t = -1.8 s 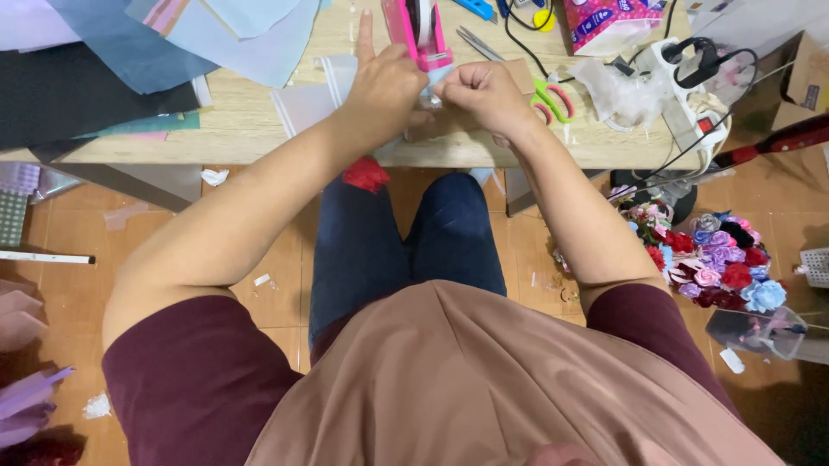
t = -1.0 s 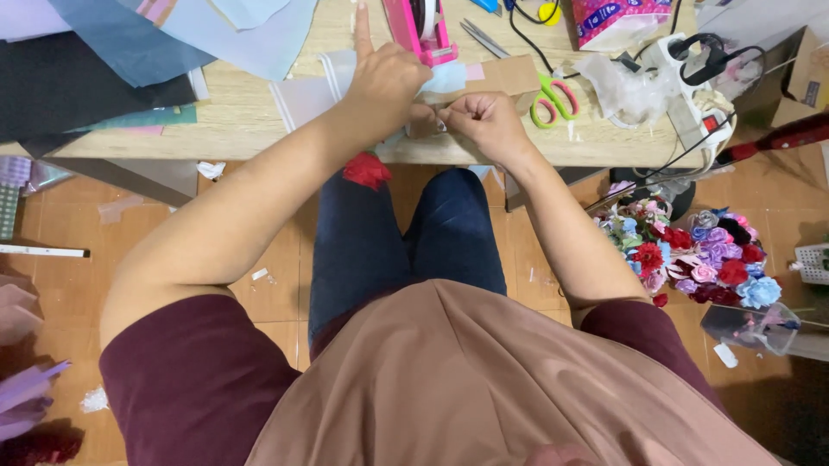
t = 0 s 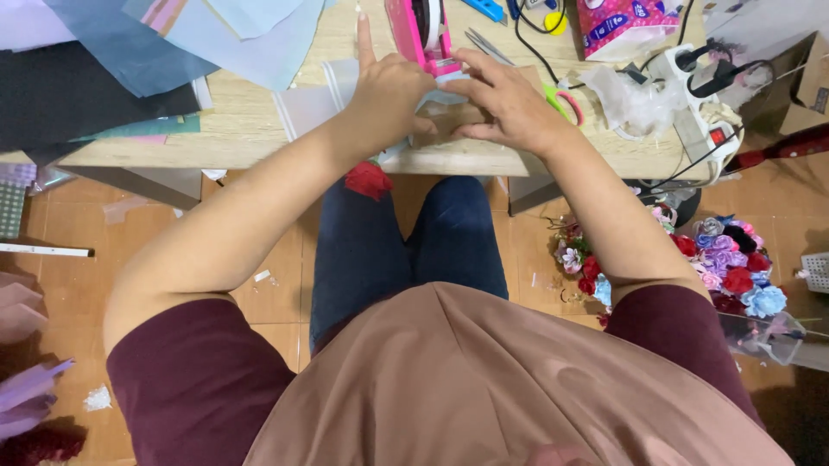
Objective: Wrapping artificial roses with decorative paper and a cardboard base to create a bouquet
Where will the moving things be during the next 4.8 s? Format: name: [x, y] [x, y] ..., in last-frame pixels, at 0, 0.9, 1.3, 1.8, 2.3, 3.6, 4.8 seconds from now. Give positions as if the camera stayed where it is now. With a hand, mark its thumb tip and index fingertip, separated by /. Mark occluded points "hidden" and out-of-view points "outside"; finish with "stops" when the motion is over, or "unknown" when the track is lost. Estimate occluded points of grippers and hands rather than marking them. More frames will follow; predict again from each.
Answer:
rose bouquet with translucent wrap and cardboard base: [427, 116] [411, 118] [414, 115] [430, 149] [445, 158] [573, 57] [497, 1]
left hand: [436, 127]/[426, 104] [421, 63]/[427, 70] [438, 80]/[436, 60] [433, 75]/[436, 55] [457, 85]/[459, 78] [439, 73]/[435, 69] [455, 86]/[443, 45]
right hand: [454, 133]/[442, 84] [459, 146]/[442, 107] [460, 141]/[447, 103] [488, 167]/[470, 137] [496, 179]/[484, 151] [563, 118]/[544, 93] [477, 88]/[518, 46]

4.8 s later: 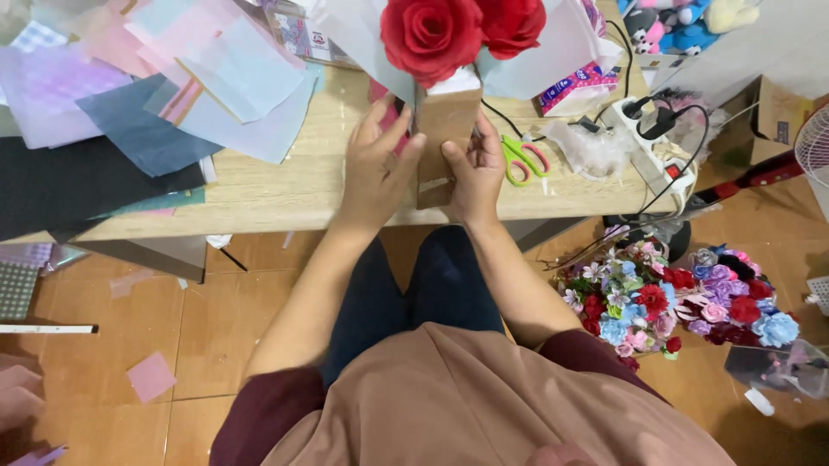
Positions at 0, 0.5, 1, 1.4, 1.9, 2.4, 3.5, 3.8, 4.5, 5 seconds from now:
rose bouquet with translucent wrap and cardboard base: [449, 75] [397, 83] [402, 102] [414, 98] [413, 96] [383, 80] [394, 75] [407, 78] [396, 84] [399, 83]
left hand: [422, 143]/[409, 111] [444, 161]/[375, 120] [434, 156]/[379, 129] [437, 164]/[381, 134] [425, 155]/[363, 113] [403, 144]/[336, 117] [422, 142]/[346, 109] [424, 145]/[349, 103] [423, 147]/[351, 114] [423, 148]/[353, 117]
right hand: [444, 143]/[474, 108] [422, 178]/[437, 136] [428, 152]/[436, 134] [452, 144]/[459, 134] [512, 78]/[507, 74] [508, 108]/[491, 79] [511, 70]/[511, 57] [505, 60]/[503, 58] [510, 108]/[518, 72] [520, 80]/[528, 60]

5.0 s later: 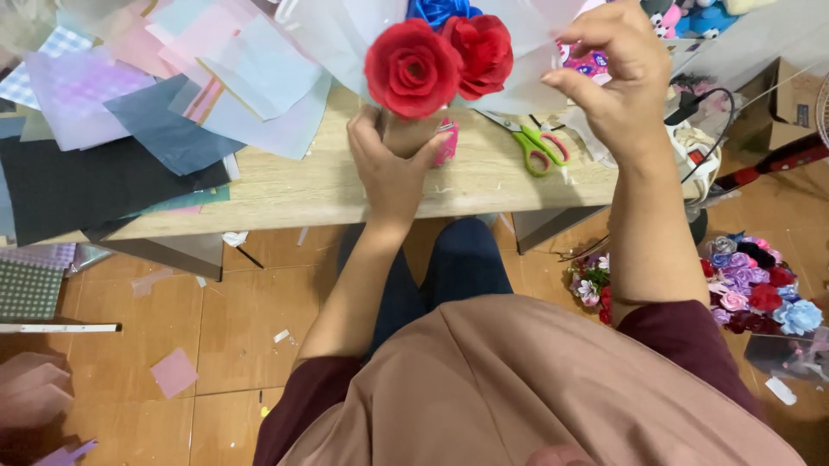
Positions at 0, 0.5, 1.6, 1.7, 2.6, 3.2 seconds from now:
rose bouquet with translucent wrap and cardboard base: [425, 71] [439, 53] [473, 81] [465, 78] [423, 74] [440, 68]
left hand: [448, 136]/[378, 107] [451, 126]/[387, 100] [450, 143]/[429, 107] [445, 145]/[421, 113] [417, 146]/[397, 123] [422, 140]/[396, 119]
right hand: [549, 63]/[557, 43] [442, 131]/[456, 86] [466, 140]/[469, 119] [460, 142]/[467, 117] [438, 143]/[457, 112] [438, 136]/[451, 124]

